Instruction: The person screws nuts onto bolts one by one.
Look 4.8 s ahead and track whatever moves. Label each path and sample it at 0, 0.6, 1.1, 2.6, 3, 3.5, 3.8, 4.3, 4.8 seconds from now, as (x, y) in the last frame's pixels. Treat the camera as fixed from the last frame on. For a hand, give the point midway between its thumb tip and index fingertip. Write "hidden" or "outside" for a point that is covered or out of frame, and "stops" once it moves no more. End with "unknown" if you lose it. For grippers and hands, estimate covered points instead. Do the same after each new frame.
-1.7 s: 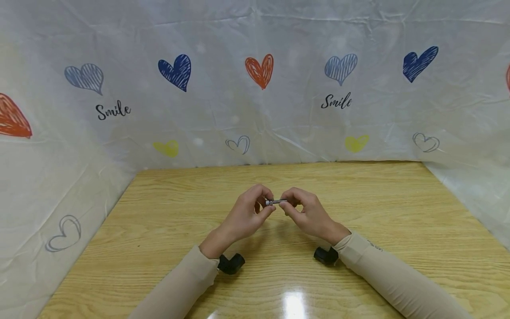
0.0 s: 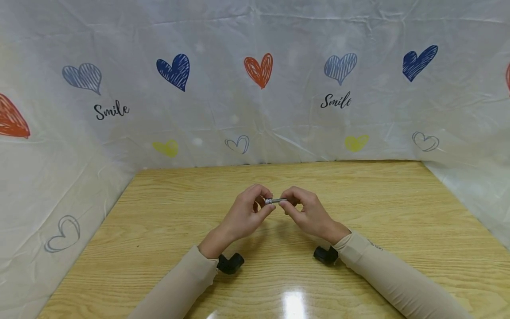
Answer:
left hand: (258, 201) (258, 201) (259, 202) (253, 202) (252, 201) (251, 201) (250, 202) stops

